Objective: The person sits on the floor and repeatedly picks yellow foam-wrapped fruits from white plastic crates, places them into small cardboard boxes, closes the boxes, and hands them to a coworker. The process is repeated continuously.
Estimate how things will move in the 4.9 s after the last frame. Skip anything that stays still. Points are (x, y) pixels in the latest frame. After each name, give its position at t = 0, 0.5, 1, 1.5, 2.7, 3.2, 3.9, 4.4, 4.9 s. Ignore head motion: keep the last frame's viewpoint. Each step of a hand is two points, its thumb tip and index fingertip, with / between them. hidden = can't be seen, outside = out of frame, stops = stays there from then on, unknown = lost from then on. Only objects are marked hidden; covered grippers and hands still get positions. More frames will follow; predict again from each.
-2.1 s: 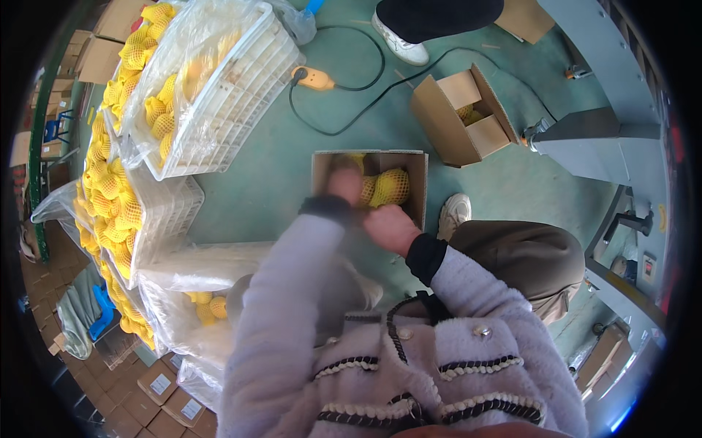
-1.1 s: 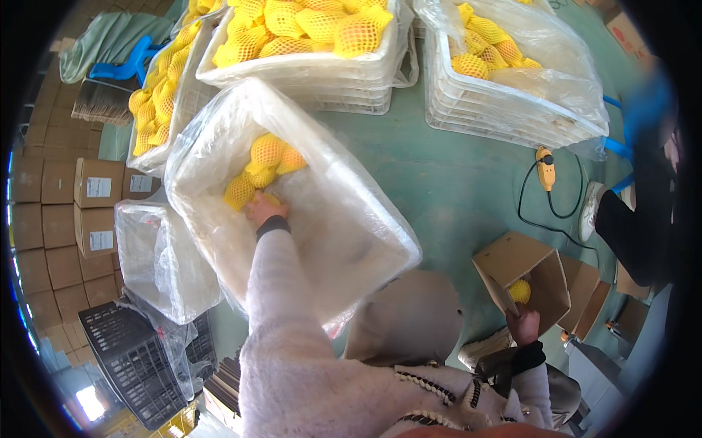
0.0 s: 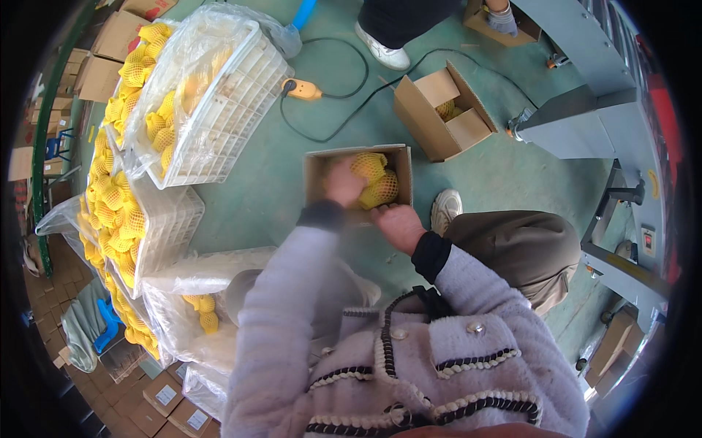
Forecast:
small cardboard box: (358, 183) (358, 180) (357, 171) (365, 186) (375, 199) (379, 195) (387, 194) (385, 210) (381, 212)
yellow foam-wrapped fruit: (367, 168) (341, 172) (369, 167) (365, 181) (365, 181) (365, 181) hidden hidden hidden
left hand: (363, 177)/(354, 162) (372, 167)/(370, 166) (360, 167)/(359, 161) (335, 207)/(334, 197) (346, 222)/(341, 222) (290, 207)/(294, 203) (377, 207)/(364, 181) (374, 216)/(362, 198) (370, 223)/(358, 196)
right hand: (381, 224)/(381, 223) (382, 225)/(381, 223) (380, 212)/(380, 195) (410, 158)/(396, 161) (394, 176)/(398, 160) (449, 164)/(454, 158) (394, 194)/(422, 176) (391, 217)/(409, 191) (395, 220)/(410, 189)

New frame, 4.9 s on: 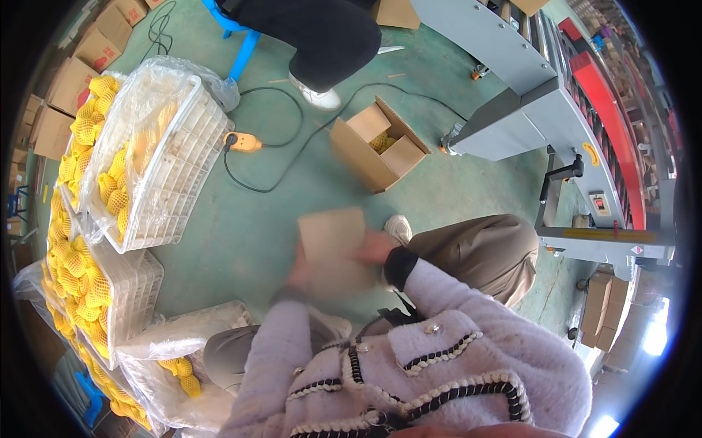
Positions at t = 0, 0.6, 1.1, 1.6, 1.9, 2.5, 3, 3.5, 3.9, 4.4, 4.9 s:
small cardboard box: (335, 250) (338, 249) (336, 253) (326, 250) (320, 246) (299, 201) (363, 133) (354, 127) (369, 130) (382, 56) hidden
left hand: (326, 262)/(310, 239) (328, 250)/(302, 223) (337, 239)/(302, 215) (318, 248)/(286, 235) (307, 244)/(279, 238) (292, 199)/(256, 173) (393, 108)/(383, 53) (370, 109)/(368, 69) (395, 104)/(384, 69) (145, 375)/(134, 366) outside
right hand: (350, 254)/(358, 222) (390, 156)/(409, 139) (386, 156)/(406, 139) (389, 159)/(430, 140) (371, 206)/(386, 204) (346, 206)/(366, 158) (436, 149)/(441, 133) (415, 147)/(414, 151) (391, 173)/(367, 178) (368, 192)/(364, 197) (306, 241)/(313, 234)

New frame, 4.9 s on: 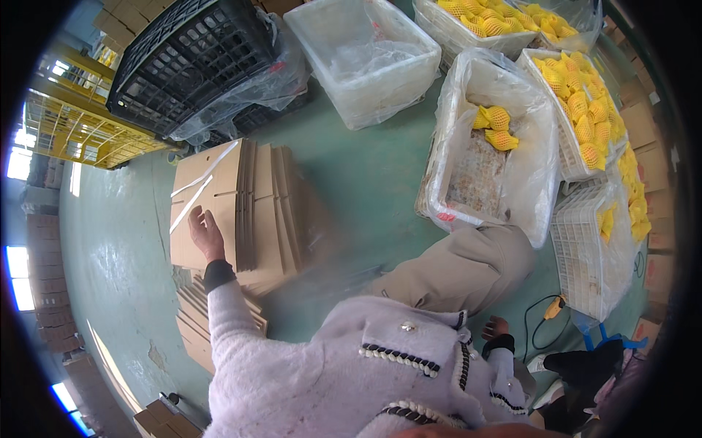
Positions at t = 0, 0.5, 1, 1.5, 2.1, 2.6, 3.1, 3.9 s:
folding cardboard box: (206, 203) (206, 203) (204, 212) (199, 222) (194, 244) (188, 209) hidden (518, 352)
left hand: (207, 212)/(200, 206) (318, 173)/(305, 148) (234, 181)/(215, 171) (241, 175)/(241, 180) (240, 212)/(220, 215) (212, 201)/(195, 206) (580, 165)/(584, 116) (507, 355)/(520, 337)
right hand: (493, 317)/(490, 321) (484, 344)/(487, 339) (489, 324)/(490, 321) (488, 338)/(490, 334) (490, 314)/(491, 313) (496, 299)/(498, 296) (600, 337)/(604, 316) (530, 349)/(523, 348)

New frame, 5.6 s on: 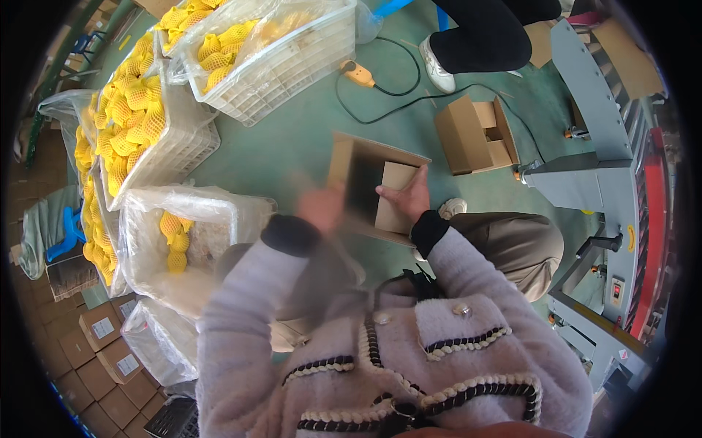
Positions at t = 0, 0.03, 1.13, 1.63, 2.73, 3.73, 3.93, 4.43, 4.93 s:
folding cardboard box: (375, 186) (376, 189) (354, 181) (369, 160) (340, 159) (357, 170) (369, 162) (392, 170) (397, 171)
yellow foam-wrapped fruit: (170, 224) (170, 224) (170, 224) (170, 224) (170, 224) (170, 224) (170, 224) (171, 223) (210, 250)
left hand: (334, 210)/(329, 189) (341, 211)/(334, 192) (321, 195)/(316, 190) (320, 163)/(304, 147) (322, 160)/(306, 137) (336, 164)/(325, 150) (300, 148)/(293, 153) (188, 217)/(175, 217) (223, 248)/(207, 245)
right hand: (384, 189)/(418, 158) (385, 189)/(418, 158) (422, 146)/(426, 130) (420, 132)/(425, 123) (383, 161)/(391, 165) (382, 169)/(398, 141) (403, 164)/(403, 160) (422, 168)/(422, 164) (429, 169)/(427, 166)

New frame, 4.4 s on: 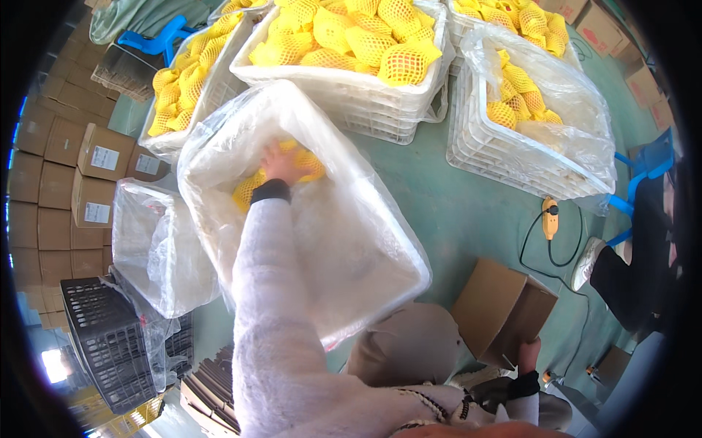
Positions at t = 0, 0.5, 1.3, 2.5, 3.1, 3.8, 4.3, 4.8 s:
yellow foam-wrapped fruit: (283, 153) (294, 218) (500, 320) (507, 289) stops
yellow foam-wrapped fruit: (279, 188) (279, 188) (279, 188) (272, 171) (396, 257) (494, 323) stops
yellow foam-wrapped fruit: (310, 166) (310, 166) (310, 166) (310, 166) (310, 166) (275, 190) (283, 194) hidden
left hand: (307, 168)/(292, 151) (309, 228)/(295, 209) (498, 322)/(507, 313) (294, 176)/(268, 165) (490, 333)/(493, 314) (279, 187)/(268, 171) (296, 204)/(279, 180) (491, 315)/(497, 312)
right hand: (522, 336)/(523, 331) (523, 339)/(523, 334) (511, 330)/(513, 323) (514, 334)/(517, 324) (511, 326)/(512, 320) (517, 336)/(518, 329) (515, 331)/(519, 323) (511, 326)/(513, 322)

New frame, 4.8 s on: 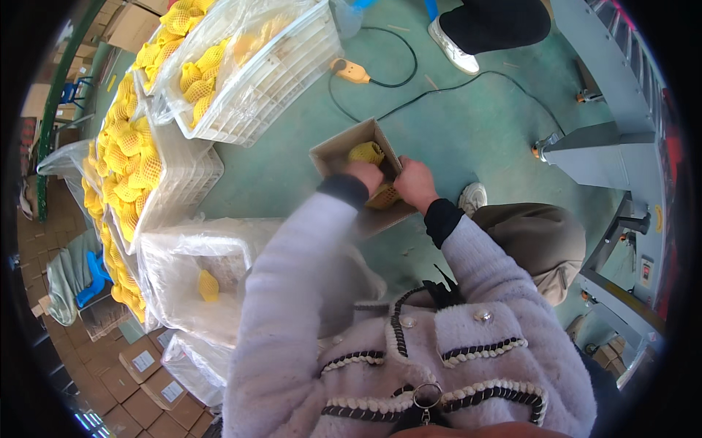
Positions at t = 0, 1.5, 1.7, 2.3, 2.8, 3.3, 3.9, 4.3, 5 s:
folding cardboard box: (362, 175) (355, 177) (354, 178) (345, 184) (375, 176) (378, 182) (358, 182) (347, 184) (344, 189)
yellow foam-wrapped fruit: (208, 287) (208, 287) (208, 287) (208, 287) (208, 287) (220, 286) (162, 259) (342, 185) (331, 179)
left hand: (368, 191)/(378, 181) (367, 198)/(359, 189) (368, 204)/(362, 196) (375, 207)/(366, 200) (240, 225)/(247, 227) (221, 281)/(205, 287) (182, 268)/(158, 252) (354, 179)/(328, 166) (350, 183)/(340, 179)
right hand: (400, 176)/(401, 169) (396, 178)/(392, 160) (395, 177)/(389, 161) (386, 176)/(381, 162) (402, 164)/(396, 152) (409, 169)/(405, 153) (391, 169)/(388, 160) (382, 174)/(381, 166) (384, 181)/(381, 168)

